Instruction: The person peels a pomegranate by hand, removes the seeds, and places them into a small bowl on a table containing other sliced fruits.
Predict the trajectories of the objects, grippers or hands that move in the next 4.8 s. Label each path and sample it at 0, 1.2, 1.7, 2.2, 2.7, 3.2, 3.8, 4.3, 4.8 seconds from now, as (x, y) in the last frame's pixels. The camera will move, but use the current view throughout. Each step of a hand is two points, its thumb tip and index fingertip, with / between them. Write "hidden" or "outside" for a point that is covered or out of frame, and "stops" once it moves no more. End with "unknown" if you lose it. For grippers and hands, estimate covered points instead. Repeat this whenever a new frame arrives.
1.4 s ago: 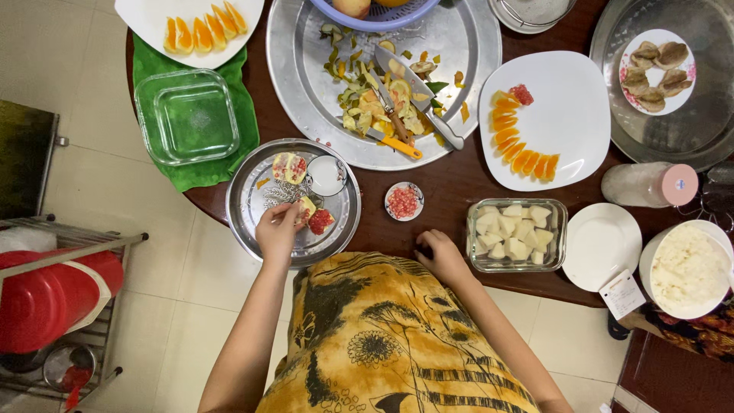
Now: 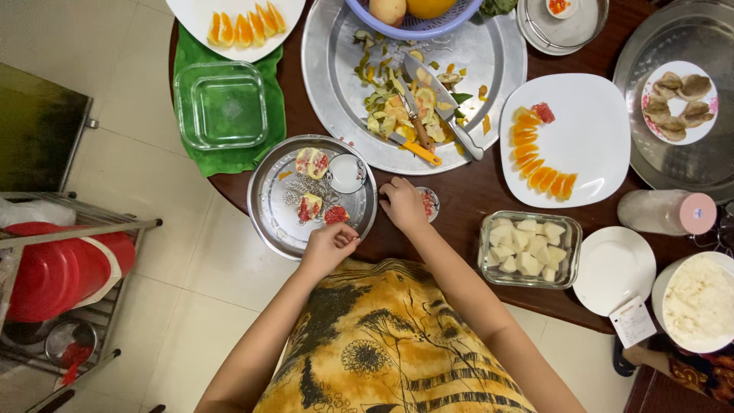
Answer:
pomegranate wedge with yellow rind: (310, 208) (310, 208) (310, 208) (310, 208) (310, 193) (310, 197) (348, 192) (399, 188) (408, 189)
left hand: (357, 242)/(354, 237) (359, 160)/(357, 152) (351, 137)/(344, 129) (416, 198)/(414, 191) (317, 190)/(311, 181) (312, 205)/(293, 191) (345, 207)/(335, 192) (401, 203)/(395, 185) (413, 196)/(410, 180)
right hand: (382, 201)/(382, 191) (429, 203)/(421, 193) (436, 203)/(427, 192) (446, 211)/(440, 204) (427, 205)/(419, 199) (391, 205)/(384, 198) (344, 195)/(349, 188) (407, 187)/(405, 184) (423, 182)/(415, 182)

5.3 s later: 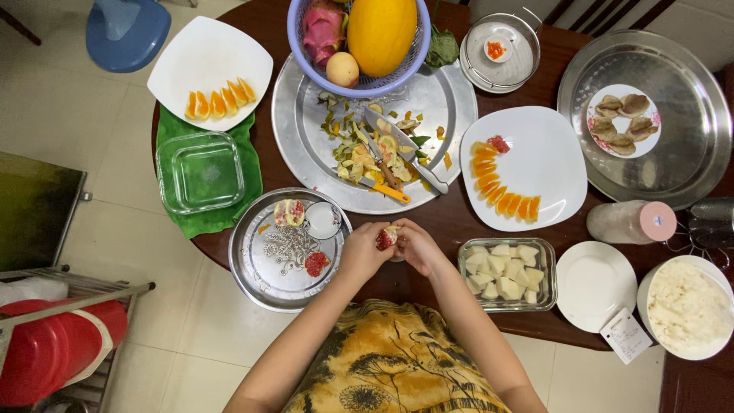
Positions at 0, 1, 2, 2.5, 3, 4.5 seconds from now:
pomegranate wedge with yellow rind: (387, 236) (383, 225) (340, 245) (337, 246) (333, 255) (298, 264)
left hand: (392, 248)/(387, 226) (388, 237)/(378, 215) (340, 252)/(335, 236) (330, 258)/(328, 238) (334, 269)/(321, 251) (305, 285)/(289, 258)
right hand: (395, 229)/(392, 228) (403, 234)/(394, 228) (399, 262)/(383, 252) (354, 251)/(350, 245) (344, 256)/(342, 251) (305, 273)/(306, 266)

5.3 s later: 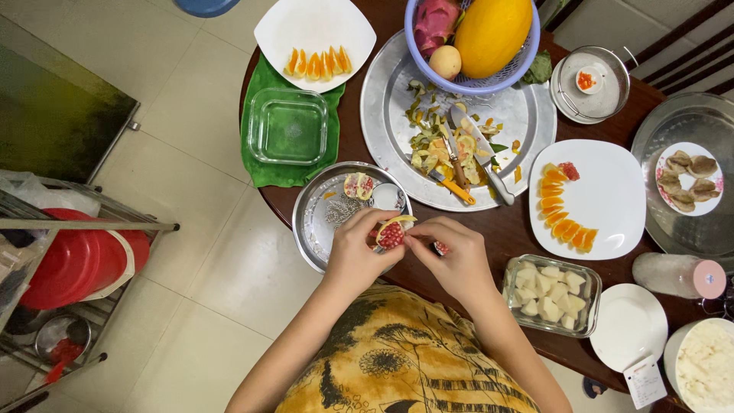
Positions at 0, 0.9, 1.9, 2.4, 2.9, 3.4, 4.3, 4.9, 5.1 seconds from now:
pomegranate wedge with yellow rind: (391, 233) (390, 236) (379, 239) (378, 236) (390, 233) (490, 252) (652, 357) (651, 362) (646, 362)
left hand: (402, 243)/(395, 215) (401, 247)/(395, 219) (388, 250)/(381, 220) (390, 248)/(383, 218) (402, 250)/(397, 220) (496, 275)/(503, 243) (661, 373)/(656, 357) (655, 363)/(653, 353) (649, 360)/(649, 354)
right hand: (411, 240)/(412, 230) (412, 243)/(408, 232) (396, 244)/(396, 234) (396, 239)/(397, 231) (410, 235)/(414, 229) (508, 263)/(515, 259) (668, 373)/(664, 366) (668, 367)/(651, 357) (661, 365)/(643, 358)

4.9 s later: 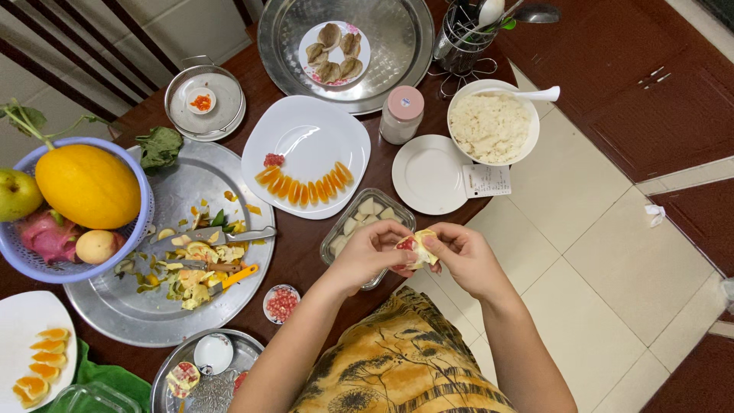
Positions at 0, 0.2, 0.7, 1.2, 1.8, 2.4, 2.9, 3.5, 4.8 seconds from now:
pomegranate wedge with yellow rind: (416, 250) (414, 253) (402, 256) (341, 294) (245, 302) (281, 267) (372, 270) (376, 265) (353, 262)
yellow scrap of pomegranate rind: hidden hidden (413, 248) (358, 264) (262, 239) hidden hidden hidden hidden
left hand: (413, 254)/(412, 240) (408, 257)/(410, 245) (390, 254)/(394, 243) (333, 295)/(340, 272) (240, 303)/(246, 293) (267, 264)/(271, 256) (371, 257)/(370, 256) (378, 257)/(372, 253) (343, 247)/(354, 243)
right hand: (426, 239)/(418, 241) (422, 242)/(415, 249) (415, 239)/(406, 244) (358, 262)/(358, 267) (263, 238)/(268, 239) (298, 268)/(295, 261) (386, 278)/(386, 266) (393, 275)/(392, 268) (369, 255)/(372, 249)

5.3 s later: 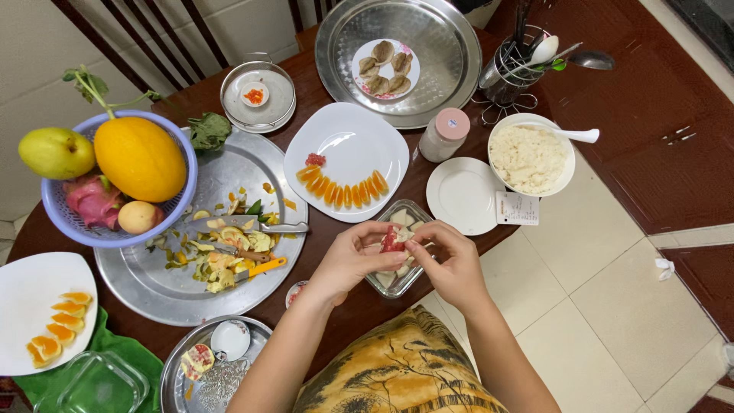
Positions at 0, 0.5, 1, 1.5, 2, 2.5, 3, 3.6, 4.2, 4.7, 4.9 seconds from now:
pomegranate wedge with yellow rind: (395, 240) (430, 232) (435, 240) (365, 255) (275, 306) (193, 359) (148, 397) (149, 386) (157, 388) (158, 385) (162, 384)
left hand: (394, 249)/(399, 230) (426, 243)/(428, 220) (435, 245)/(435, 230) (377, 261)/(374, 242) (296, 313)/(292, 279) (220, 362)/(208, 330) (160, 389)/(159, 369) (174, 382)/(158, 359) (181, 383)/(161, 358) (181, 381)/(160, 358) (183, 376)/(164, 352)
right hand: (410, 245)/(413, 244) (453, 227)/(453, 228) (450, 240)/(447, 233) (386, 250)/(384, 243) (302, 275)/(305, 275) (245, 268)/(252, 269) (225, 259)/(219, 258) (185, 371)/(191, 362) (198, 357)/(205, 365) stops

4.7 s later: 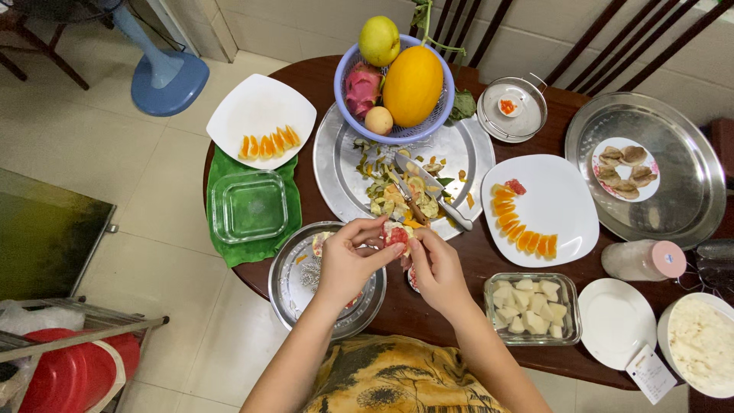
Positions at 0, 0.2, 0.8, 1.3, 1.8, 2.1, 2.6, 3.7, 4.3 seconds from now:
pomegranate wedge with yellow rind: (397, 237) (395, 239) (368, 236) (393, 245) (450, 265) (493, 261) (541, 195) (520, 184) (520, 184)
left hand: (397, 249)/(388, 221) (395, 247)/(389, 219) (361, 234)/(375, 223) (393, 256)/(391, 223) (458, 277)/(468, 246) (486, 277)/(488, 236) (463, 262)/(455, 240) (370, 274)/(361, 263) (351, 299)/(322, 287)
right hand: (410, 242)/(404, 247) (411, 243)/(404, 251) (421, 200)/(423, 197) (423, 243)/(410, 238) (457, 280)/(464, 251) (501, 268)/(500, 247) (537, 198)/(548, 186) (528, 210)/(532, 199) (409, 283)/(409, 271)

